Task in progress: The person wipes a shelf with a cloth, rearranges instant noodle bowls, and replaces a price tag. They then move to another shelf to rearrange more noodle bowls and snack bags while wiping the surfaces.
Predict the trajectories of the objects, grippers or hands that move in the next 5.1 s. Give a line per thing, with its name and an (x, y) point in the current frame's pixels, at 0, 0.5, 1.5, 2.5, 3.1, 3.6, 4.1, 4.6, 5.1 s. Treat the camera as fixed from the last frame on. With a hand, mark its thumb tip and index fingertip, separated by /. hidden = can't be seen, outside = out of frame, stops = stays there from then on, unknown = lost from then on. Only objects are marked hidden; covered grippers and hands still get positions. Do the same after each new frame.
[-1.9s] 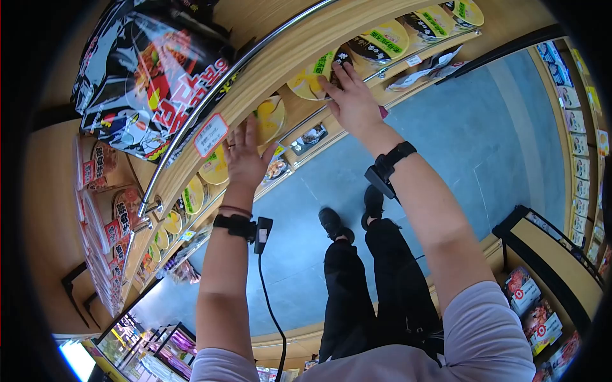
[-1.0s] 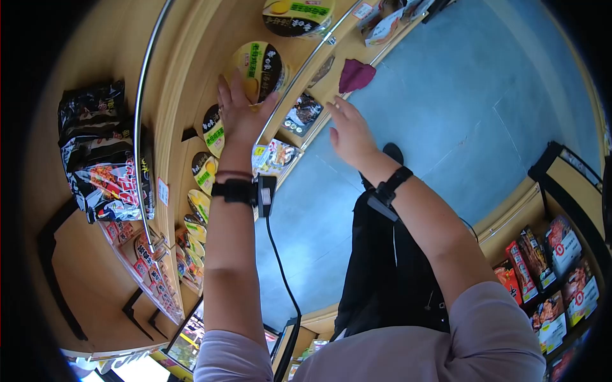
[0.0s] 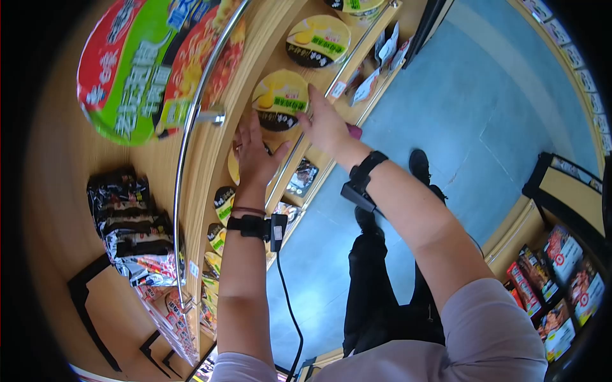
yellow and black noodle bowl: (359, 5) (359, 5) (359, 5) outside outside outside hidden hidden hidden
left hand: (285, 144)/(252, 113) (303, 115)/(262, 103) (315, 58)/(284, 48) unknown
right hand: (301, 112)/(313, 86) (332, 60)/(339, 39) (344, 32)/(350, 36) outside (372, 1)/(380, 0) (394, 191)/(390, 187) (341, 297)/(338, 292) (272, 309)/(272, 306) (241, 325)/(241, 323)

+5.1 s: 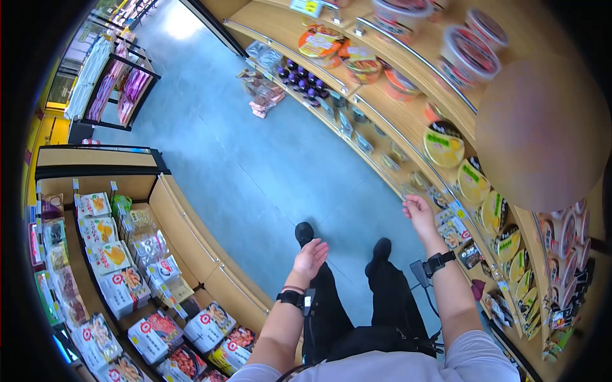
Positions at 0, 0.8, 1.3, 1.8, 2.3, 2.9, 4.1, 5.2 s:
dark blue noodle bowl with green rim: hidden hidden hidden (406, 64) (406, 64) (413, 65) (247, 7) (244, 7)
left hand: (313, 240)/(320, 240) (265, 90)/(269, 93) (278, 45)/(279, 43) (305, 37)/(307, 43) (306, 41)/(308, 43) (306, 41)/(307, 42) (234, 7)/(240, 6) (233, 10)/(228, 13)
right hand: (409, 201)/(406, 197) (330, 87)/(336, 84) (311, 71)/(320, 64) (318, 71)/(319, 65) (419, 72)/(428, 84) (422, 79)/(428, 78) (266, 41)/(277, 35) (266, 48)/(275, 41)

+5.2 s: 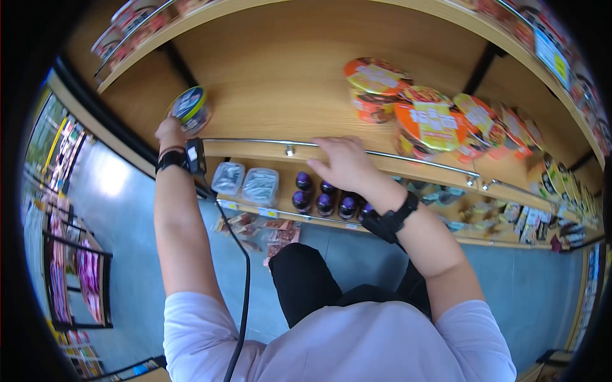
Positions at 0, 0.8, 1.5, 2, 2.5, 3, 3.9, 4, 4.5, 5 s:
orange noodle bowl: (377, 87) (376, 84) (237, 105) (226, 108) (227, 107) stops
orange noodle bowl: (429, 121) (429, 121) (420, 124) (420, 123) (335, 102) (308, 101) (300, 102) stops
orange noodle bowl: (477, 126) (477, 126) (477, 126) (477, 126) (477, 126) (477, 126) (477, 126) (474, 130) (426, 119) (384, 112)
left hand: (177, 117)/(168, 128) (361, 75)/(356, 78) (219, 103)/(218, 99) (213, 108)/(202, 113) (217, 107)/(206, 111) (295, 90)/(284, 93) (273, 98)/(267, 97) stops
right hand: (313, 163)/(319, 142) (468, 134)/(468, 123) (403, 140)/(411, 100) (412, 143)/(418, 108) (324, 114)/(330, 89) (318, 110)/(314, 97) (442, 118)/(454, 95) (470, 133)/(484, 115) (437, 138)/(436, 120) (407, 134)/(400, 115)

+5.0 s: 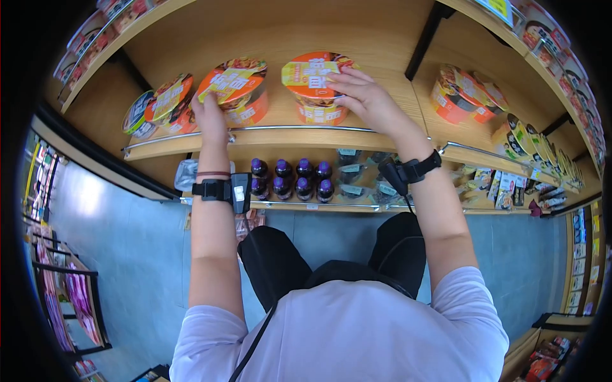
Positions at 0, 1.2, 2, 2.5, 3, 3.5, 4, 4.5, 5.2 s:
orange noodle bowl: (458, 94) (438, 95) (415, 99) stops
orange noodle bowl: (489, 96) (489, 96) (489, 96) (484, 96) (477, 112) (478, 119) (476, 118) (476, 120) (464, 112)
right hand: (339, 103)/(329, 85) (450, 106)/(449, 93) (448, 117)/(444, 104) (484, 97)/(486, 92) (491, 129)/(490, 119) (501, 139)/(499, 132) (489, 134)/(490, 128) (496, 138)/(496, 138) (498, 130)/(496, 118)

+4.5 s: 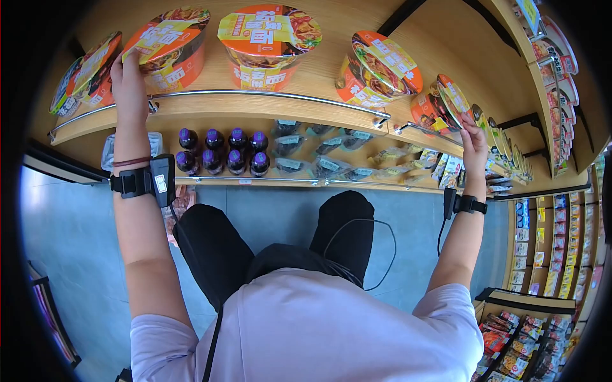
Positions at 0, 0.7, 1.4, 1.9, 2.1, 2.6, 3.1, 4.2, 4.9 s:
orange noodle bowl: (443, 105) (432, 95) (438, 98) stops
right hand: (463, 128)/(463, 128) (468, 121)/(468, 109) (457, 121)/(458, 112) (460, 123)/(461, 116) (460, 124)/(461, 117) (450, 116)/(457, 107) (450, 115)/(459, 108) (446, 114)/(454, 103) (331, 119)/(331, 111)

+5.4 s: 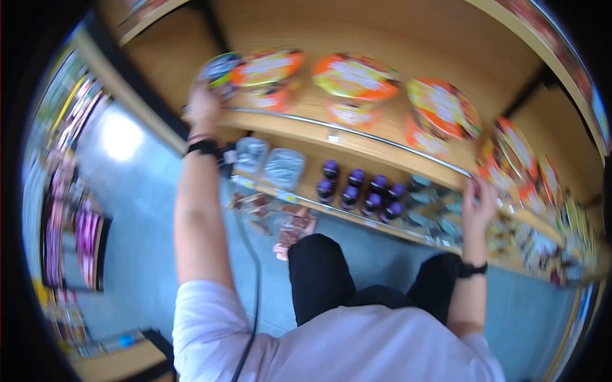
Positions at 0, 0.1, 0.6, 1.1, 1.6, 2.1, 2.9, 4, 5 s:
left hand: (219, 88)/(209, 81) (220, 86)/(210, 83) (239, 131)/(229, 116) (408, 288)/(406, 290) (441, 309)/(427, 313) (532, 336)/(522, 336) (574, 279)/(569, 276) (583, 257)/(582, 255) (585, 257)/(582, 255)
right hand: (471, 183)/(474, 177) (472, 184)/(475, 178) (480, 182)/(485, 179) (510, 209)/(510, 199) (552, 330)/(551, 323) (547, 370)/(544, 367) (575, 332)/(572, 331) (582, 262)/(582, 261) (581, 261)/(580, 261)

